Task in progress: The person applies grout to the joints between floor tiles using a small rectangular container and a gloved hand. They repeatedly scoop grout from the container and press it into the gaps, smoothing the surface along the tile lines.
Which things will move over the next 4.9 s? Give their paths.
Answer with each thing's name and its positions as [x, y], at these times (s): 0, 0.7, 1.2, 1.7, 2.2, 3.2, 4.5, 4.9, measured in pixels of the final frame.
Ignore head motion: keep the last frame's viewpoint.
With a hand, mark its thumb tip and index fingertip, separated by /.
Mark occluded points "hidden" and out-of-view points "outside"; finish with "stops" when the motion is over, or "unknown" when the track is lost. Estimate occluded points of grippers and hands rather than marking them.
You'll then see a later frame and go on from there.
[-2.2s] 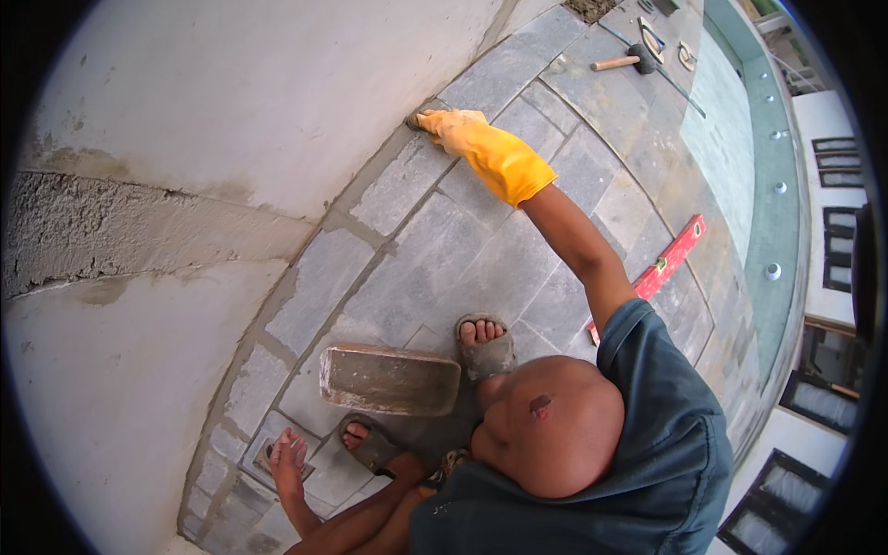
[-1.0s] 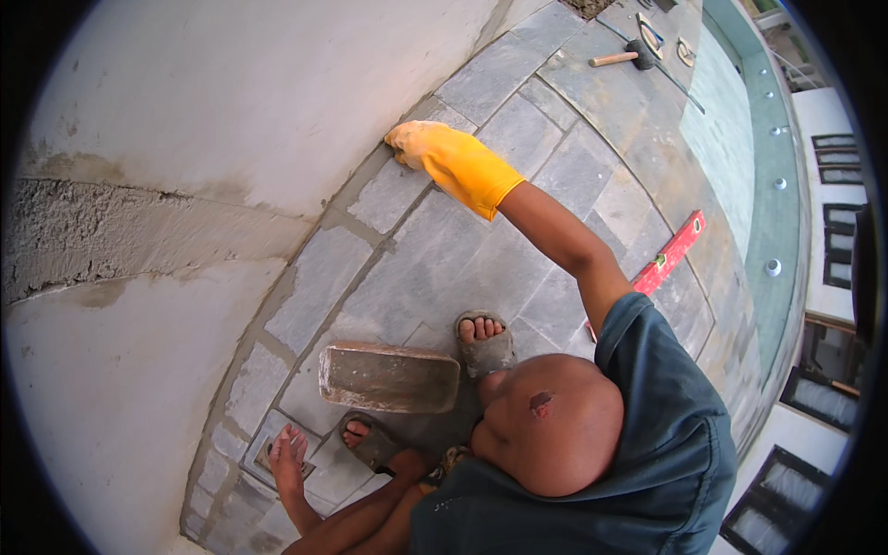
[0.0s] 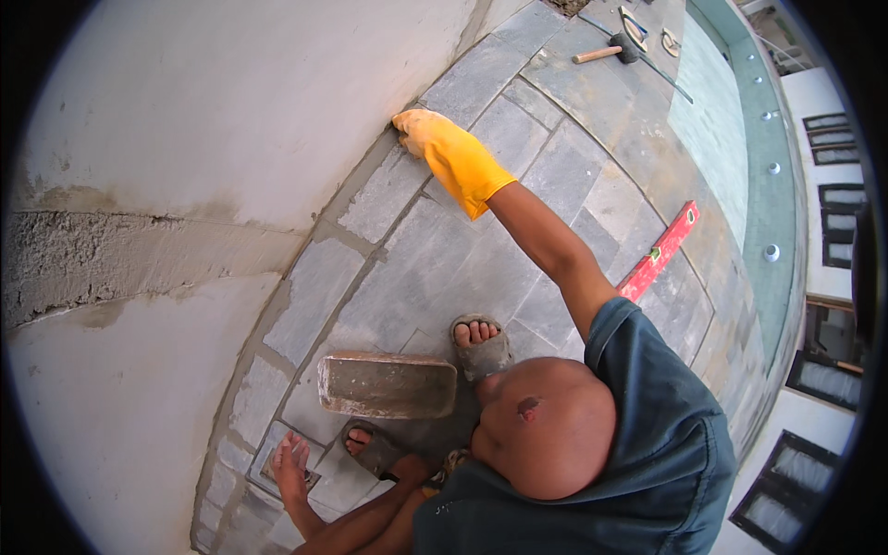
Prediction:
rectangular plastic grout container: [387, 386] [387, 386] [387, 386] [387, 386] [393, 370] [396, 367] [397, 354] [397, 354]
small grout-covered sponge: [398, 128] [409, 122] [380, 232] [382, 366] [406, 368] [427, 377] [392, 141] [433, 98]
left hand: [283, 441]/[289, 433] [278, 444]/[285, 436] [311, 407]/[318, 398] [329, 378]/[329, 370] [340, 344]/[342, 342] [339, 341]/[340, 338] [309, 445]/[319, 440] [309, 455]/[320, 450]
right hand: [406, 139]/[397, 125] [409, 129]/[409, 116] [389, 247]/[385, 235] [411, 372]/[395, 363] [435, 361]/[420, 355] [440, 381]/[442, 373] [397, 155]/[393, 137] [433, 100]/[441, 89]

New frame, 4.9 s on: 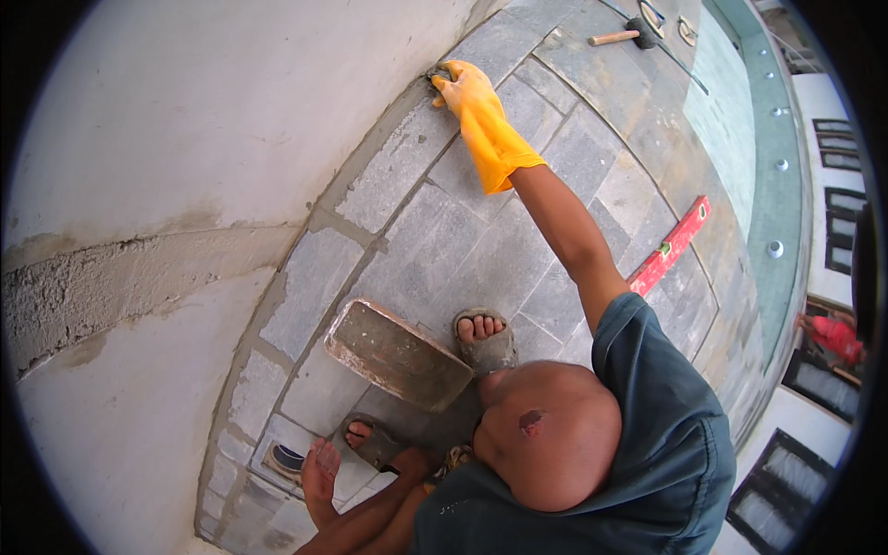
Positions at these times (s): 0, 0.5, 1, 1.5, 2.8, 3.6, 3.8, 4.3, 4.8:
small grout-covered sponge: [437, 76] [421, 84] [393, 120] [430, 81] [440, 86] [446, 90] [469, 98] [478, 114] [440, 80]
left hand: [308, 446]/[319, 440] [314, 403]/[320, 402] [296, 443]/[303, 437] [310, 459]/[319, 452] [306, 457]/[316, 449] stops
right hand: [438, 79]/[446, 67] [422, 97]/[421, 80] [398, 129]/[389, 119] [429, 85]/[432, 80] [460, 100]/[444, 87] [464, 96]/[441, 87] [484, 99]/[460, 92] [497, 120]/[473, 110] [455, 89]/[435, 73]

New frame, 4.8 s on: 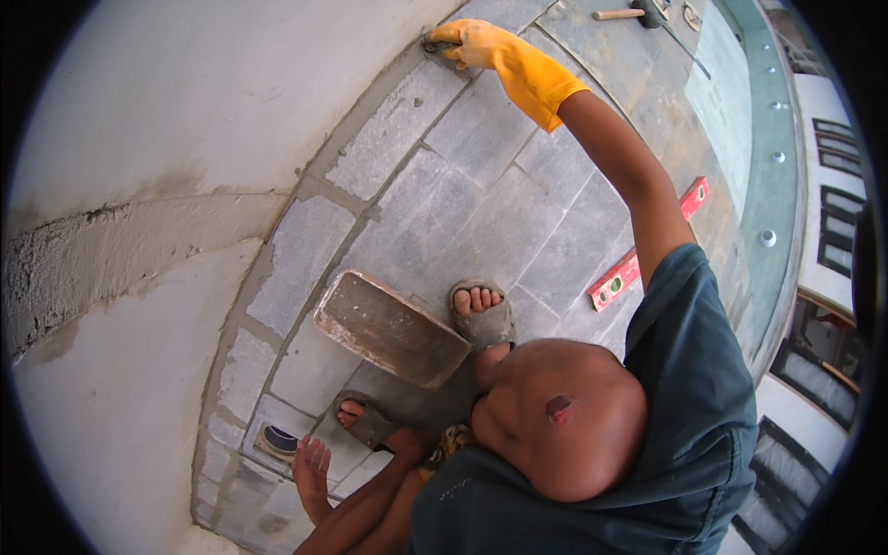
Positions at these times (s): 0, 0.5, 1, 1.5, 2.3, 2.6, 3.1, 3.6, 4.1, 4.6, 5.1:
small grout-covered sponge: [436, 46] [442, 48] [459, 44] [484, 72] [401, 69] [357, 121] [422, 50] [397, 66] [329, 158] [448, 68] [458, 63]
left hand: [296, 444]/[306, 436] [295, 440]/[304, 432] [297, 441]/[306, 434] [298, 442]/[307, 433] [293, 437]/[302, 427] [290, 436]/[299, 426] [294, 439]/[303, 430] [292, 439]/[302, 429] [283, 428]/[292, 416] [231, 543]/[250, 509] outside/[296, 537]
right hand: [452, 55]/[431, 39] [458, 55]/[430, 43] [474, 55]/[451, 49] [502, 79]/[474, 66] [406, 80]/[398, 63] [365, 131]/[353, 113] [420, 57]/[423, 53] [395, 74]/[399, 58] [331, 166]/[329, 155] [449, 78]/[440, 64] [471, 76]/[449, 61]

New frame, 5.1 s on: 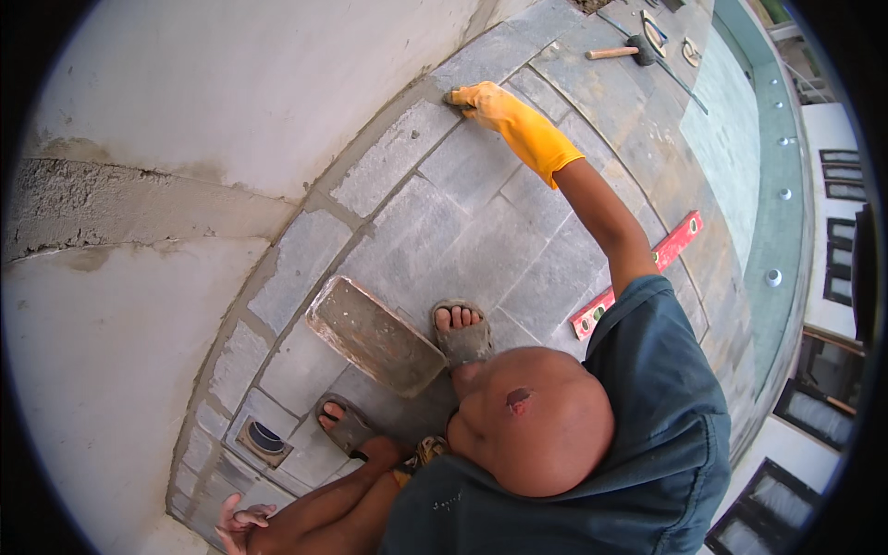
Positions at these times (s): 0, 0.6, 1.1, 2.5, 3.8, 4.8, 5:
small grout-covered sponge: [455, 101] [460, 90] [473, 104] [454, 102] [429, 89] [412, 97] [415, 93]
right hand: [466, 113]/[447, 99] [468, 99]/[452, 82] [476, 121]/[464, 101] [470, 101]/[448, 101] [429, 92]/[431, 84] [416, 112]/[411, 93] [422, 106]/[418, 94]

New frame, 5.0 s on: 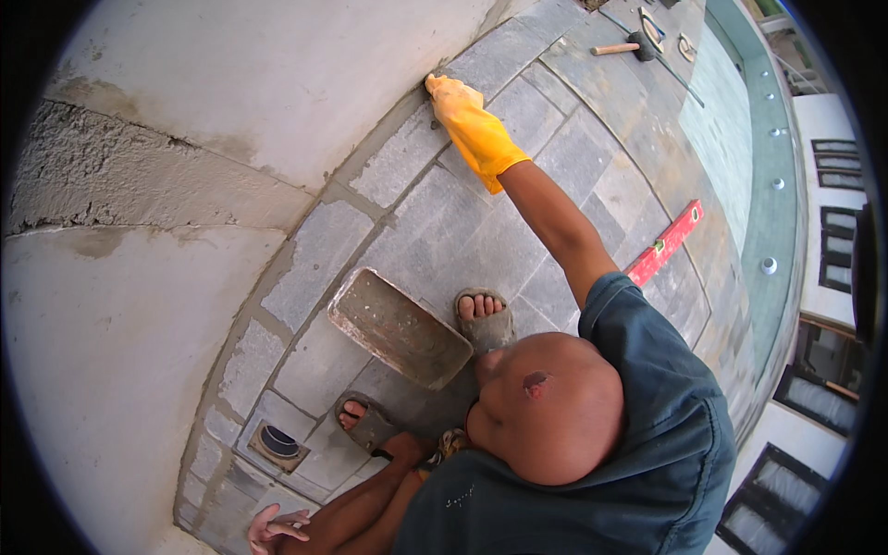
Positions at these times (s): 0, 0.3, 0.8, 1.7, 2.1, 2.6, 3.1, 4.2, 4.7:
small grout-covered sponge: [430, 86] [406, 105] [359, 163] [436, 82] [455, 71] [433, 82] [395, 120] [433, 87] [412, 109]
left hand: [243, 546]/[272, 520] [239, 543]/[274, 517] [251, 546]/[288, 513] [288, 553]/[306, 502] [273, 544]/[300, 498] [270, 537]/[301, 495] [279, 536]/[303, 494] [279, 538]/[303, 496] [279, 531]/[305, 489]
right hand: [438, 98]/[432, 86] [419, 114]/[410, 105] [394, 180]/[368, 167] [433, 91]/[435, 81] [452, 78]/[457, 77] [431, 90]/[436, 79] [393, 131]/[394, 117] [431, 97]/[433, 91] [411, 118]/[412, 111]

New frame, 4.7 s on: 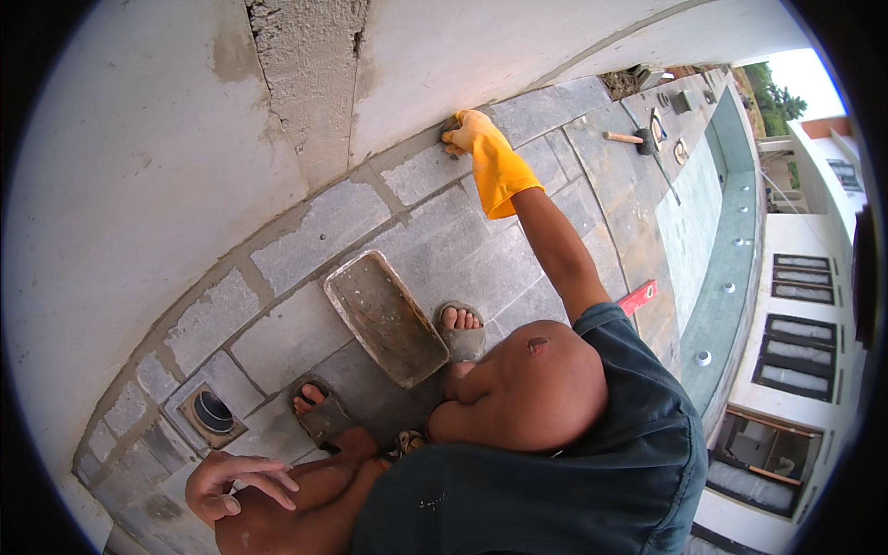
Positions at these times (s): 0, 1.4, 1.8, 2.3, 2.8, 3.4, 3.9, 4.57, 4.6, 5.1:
rectangular plastic grout container: [386, 318] [392, 312] [428, 288] [432, 286] [416, 278] [446, 256] [457, 212] [439, 213] [439, 214] [401, 215]
small grout-covered sponge: [451, 130] [417, 301] [441, 304] [453, 305] [510, 273] [545, 175] [480, 236] [459, 273] [459, 274] [449, 269]
left hand: [238, 507]/[276, 460] [340, 316]/[335, 304] [391, 314]/[373, 304] [390, 302]/[375, 303] [381, 289]/[364, 298] [436, 258]/[410, 231] [440, 250]/[431, 213] [444, 274]/[425, 240] [444, 275]/[424, 241] [406, 279]/[386, 237]
right hand: [447, 137]/[450, 132] [424, 309]/[429, 305] [444, 316]/[450, 315] [461, 318]/[461, 321] [511, 307]/[507, 300] [557, 206]/[554, 196] [494, 247]/[491, 234] [469, 284]/[460, 269] [468, 285]/[459, 270] [457, 284]/[449, 266]

